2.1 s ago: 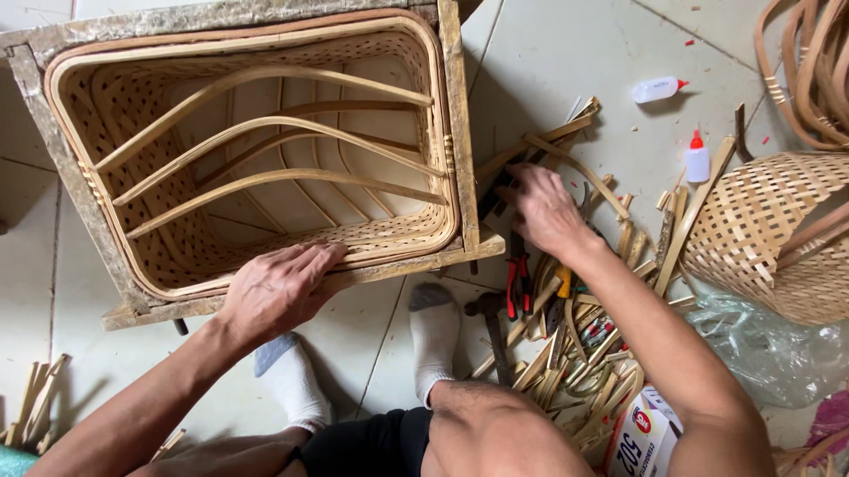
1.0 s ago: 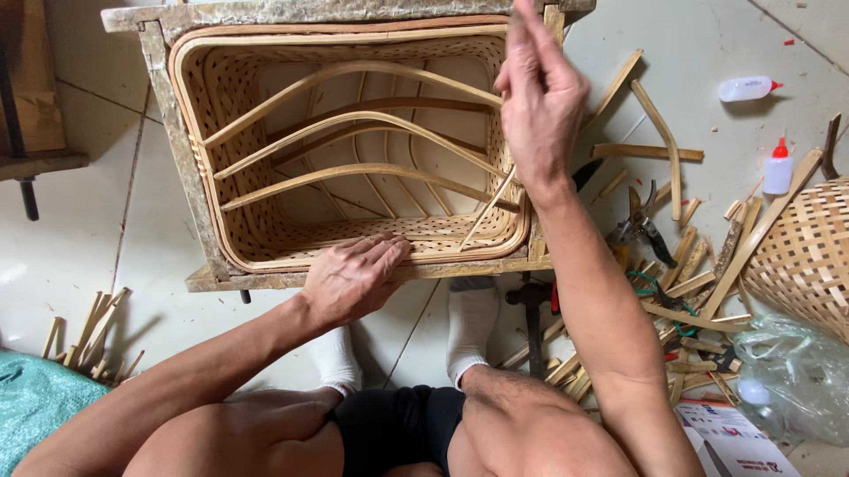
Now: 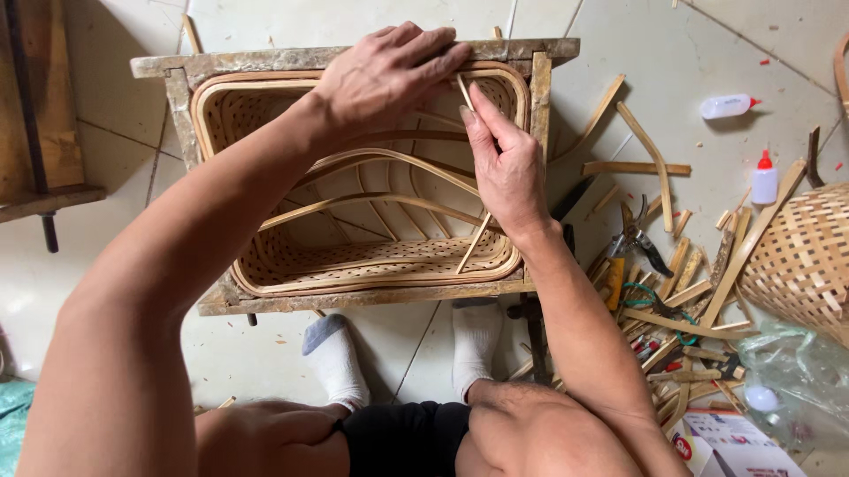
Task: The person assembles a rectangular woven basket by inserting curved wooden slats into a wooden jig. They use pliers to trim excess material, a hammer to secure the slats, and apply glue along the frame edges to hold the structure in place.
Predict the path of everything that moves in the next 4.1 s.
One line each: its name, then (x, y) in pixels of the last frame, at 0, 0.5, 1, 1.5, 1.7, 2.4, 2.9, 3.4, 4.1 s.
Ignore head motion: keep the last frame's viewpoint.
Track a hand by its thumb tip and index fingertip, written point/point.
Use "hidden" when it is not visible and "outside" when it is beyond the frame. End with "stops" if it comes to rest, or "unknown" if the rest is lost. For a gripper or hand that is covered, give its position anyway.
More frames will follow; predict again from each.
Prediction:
curved bamboo slat: (499, 186) (495, 156) stops
curved bamboo slat: (637, 168) (637, 168) (705, 95) (464, 213) (458, 211) (451, 189) (453, 180) (449, 187) (447, 152)
curved bamboo slat: (658, 159) (658, 159) (658, 159) (658, 159) (658, 159) (658, 159) (658, 159) (658, 159) (648, 132)
left hand: (437, 98)/(468, 38) (423, 79)/(474, 51) (397, 206)/(387, 121) (400, 316)/(397, 246) (394, 303)/(392, 267) (395, 299)/(394, 265) (407, 91)/(376, 45) (379, 82)/(419, 62) (340, 318)/(342, 260)
right hand: (464, 116)/(469, 86) (516, 112)/(513, 95) (692, 118)/(685, 111) (473, 125)/(470, 83) (470, 121)/(468, 81) (450, 118)/(450, 83) (436, 118)/(436, 89) (422, 113)/(418, 92) (644, 112)/(644, 110)

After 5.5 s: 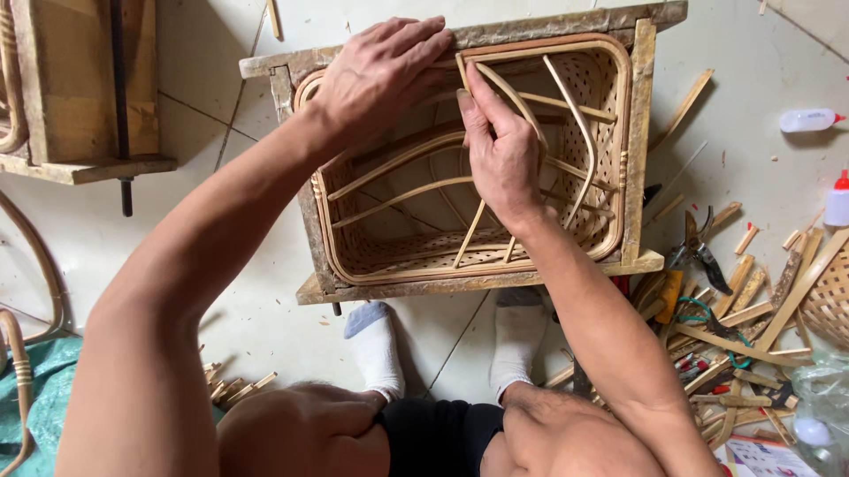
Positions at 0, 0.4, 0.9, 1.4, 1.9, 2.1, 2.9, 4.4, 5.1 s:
curved bamboo slat: (682, 110) (682, 110) (709, 94) (676, 132) (423, 163) (426, 169) (431, 138) stops
wide curved bamboo slat: hidden hidden hidden hidden hidden hidden hidden (391, 119) (397, 156)
left hand: (435, 80)/(442, 28) (429, 75)/(464, 43) (370, 216)/(410, 195) (378, 304)/(376, 262) (381, 300)/(371, 263) (363, 197)/(350, 146) (328, 144)/(341, 100) (392, 287)/(383, 259) (347, 81)/(345, 31)
right hand: (466, 102)/(470, 69) (458, 96)/(454, 70) (686, 56)/(681, 62) (656, 12)/outside (402, 117)/(403, 75) (401, 130)/(405, 93) (609, 99)/(617, 84) (386, 108)/(384, 62) (371, 126)/(372, 80)

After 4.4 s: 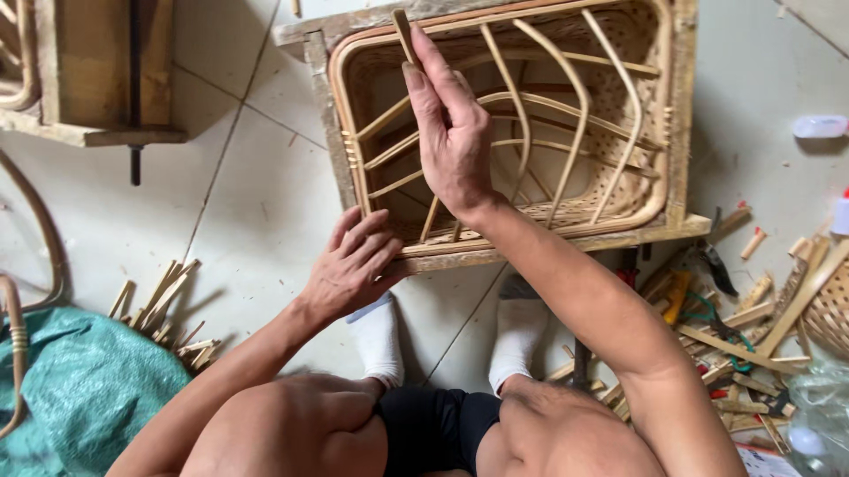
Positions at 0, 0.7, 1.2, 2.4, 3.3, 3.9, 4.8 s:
woven basket in wooden jig: (504, 130) (504, 130) (504, 130) (504, 130) (504, 130) (452, 98) (422, 82)
wide curved bamboo slat: (422, 93) (418, 133) (429, 161) outside stops
hammer: (582, 358) hidden hidden (579, 332) (676, 114) outside (226, 65)
left hand: (404, 266)/(397, 237) (380, 53)/outside (377, 50)/(402, 31) (390, 258)/(420, 237) (326, 172)/(303, 130) (326, 150)/(306, 111) (349, 213)/(296, 164)
right hand: (421, 78)/(425, 30) (400, 100)/(405, 53) (400, 96)/(402, 56) (585, 333)/(614, 320) (661, 144)/(640, 161) outside (295, 90)/(288, 71)

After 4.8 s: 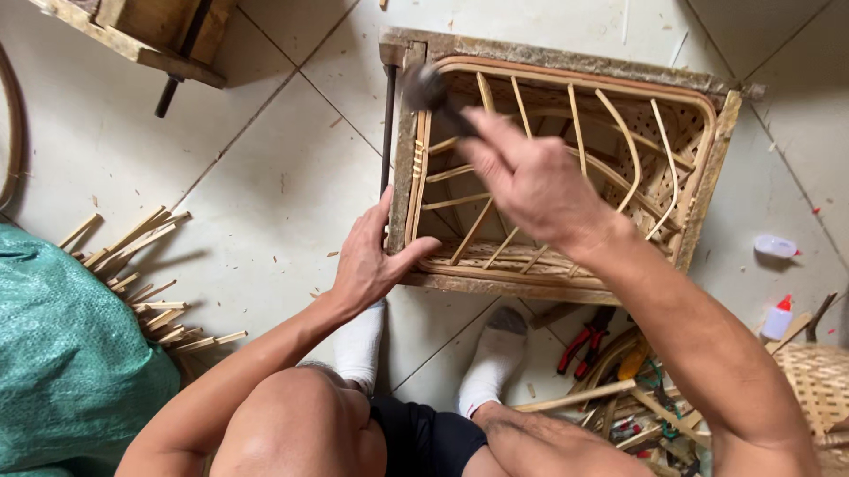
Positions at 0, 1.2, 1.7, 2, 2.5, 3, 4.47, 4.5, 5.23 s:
woven basket in wooden jig: (557, 179) (537, 128) (556, 124) (542, 126) (568, 120) (546, 145) (551, 130) stops
hammer: (467, 126) (676, 273) outside outside (459, 244) (664, 333) (672, 194) (692, 161) outside
left hand: (429, 254)/(389, 189) (441, 117)/(425, 71) (420, 223)/(409, 179) (410, 229)/(399, 190) (370, 209)/(382, 184) (461, 275)/(468, 233) (420, 222)/(411, 187) stops
right hand: (473, 151)/(458, 125) (654, 262)/(643, 265) outside/(640, 16) outside (457, 260)/(456, 222) (639, 331)/(637, 305) (657, 201)/(644, 161) (678, 168)/(663, 133) outside

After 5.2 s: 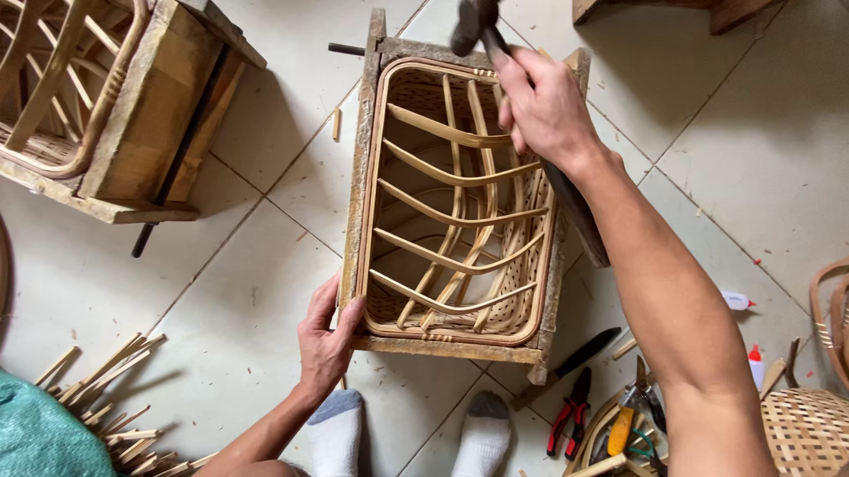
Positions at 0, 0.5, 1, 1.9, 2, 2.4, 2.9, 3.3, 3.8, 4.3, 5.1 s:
woven basket in wooden jig: (462, 203) (462, 203) (481, 232) (489, 243) (472, 231) (458, 228) (446, 218) stops
hammer: (511, 77) (488, 97) (619, 304) (587, 264) stops
red-handled pliers: (572, 411) (572, 411) (572, 411) (572, 411) (600, 420) (524, 218) (422, 122) (429, 106) (447, 100) (627, 315) (610, 294)
left hand: (359, 303)/(346, 271) (350, 303)/(339, 273) (386, 325)/(353, 271) (390, 328)/(379, 277) (382, 338)/(357, 287) (364, 115)/(317, 73) (390, 85)/(348, 33) (393, 84)/(347, 30) (396, 82)/(354, 24) (397, 112)/(365, 58) (363, 361)/(406, 344)
right hand: (501, 59)/(490, 79) (475, 65)/(472, 92) (627, 284)/(602, 301) (571, 444)/(606, 429) (596, 439)/(596, 433) (528, 292)/(499, 257) (408, 155)/(408, 151) (416, 139)/(413, 145) (444, 132)/(437, 149) (622, 327)/(607, 336) (599, 295)/(593, 307)

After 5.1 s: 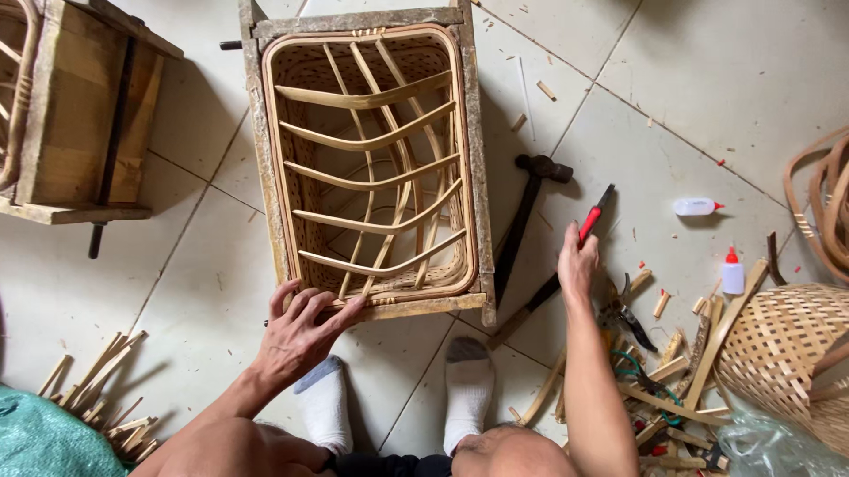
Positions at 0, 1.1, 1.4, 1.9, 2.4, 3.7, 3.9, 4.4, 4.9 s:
hammer: (525, 209) (525, 209) (535, 205) (506, 60) (477, 58) (545, 339) (562, 345) (559, 357) (559, 357)
red-handled pliers: (592, 220) (572, 213) stops
glue bottle with red cap: (695, 207) (695, 207) (695, 207) (695, 207) (695, 207) (695, 207) (695, 207) (712, 208) (581, 102)
left hand: (331, 319)/(363, 293) (350, 320)/(365, 298) (340, 325)/(363, 299) (331, 320)/(354, 294) (322, 320)/(350, 291) (333, 311)/(293, 260) (335, 303)/(303, 255) (336, 319)/(305, 275) (278, 240)/(240, 198)
right hand: (574, 221)/(573, 236) (543, 311)/(552, 309) (516, 212)/(544, 200) (511, 71)/(500, 83) (475, 60)/(469, 68) (532, 352)/(550, 338) (554, 338)/(567, 332) (716, 194)/(706, 208) (575, 129)/(568, 102)

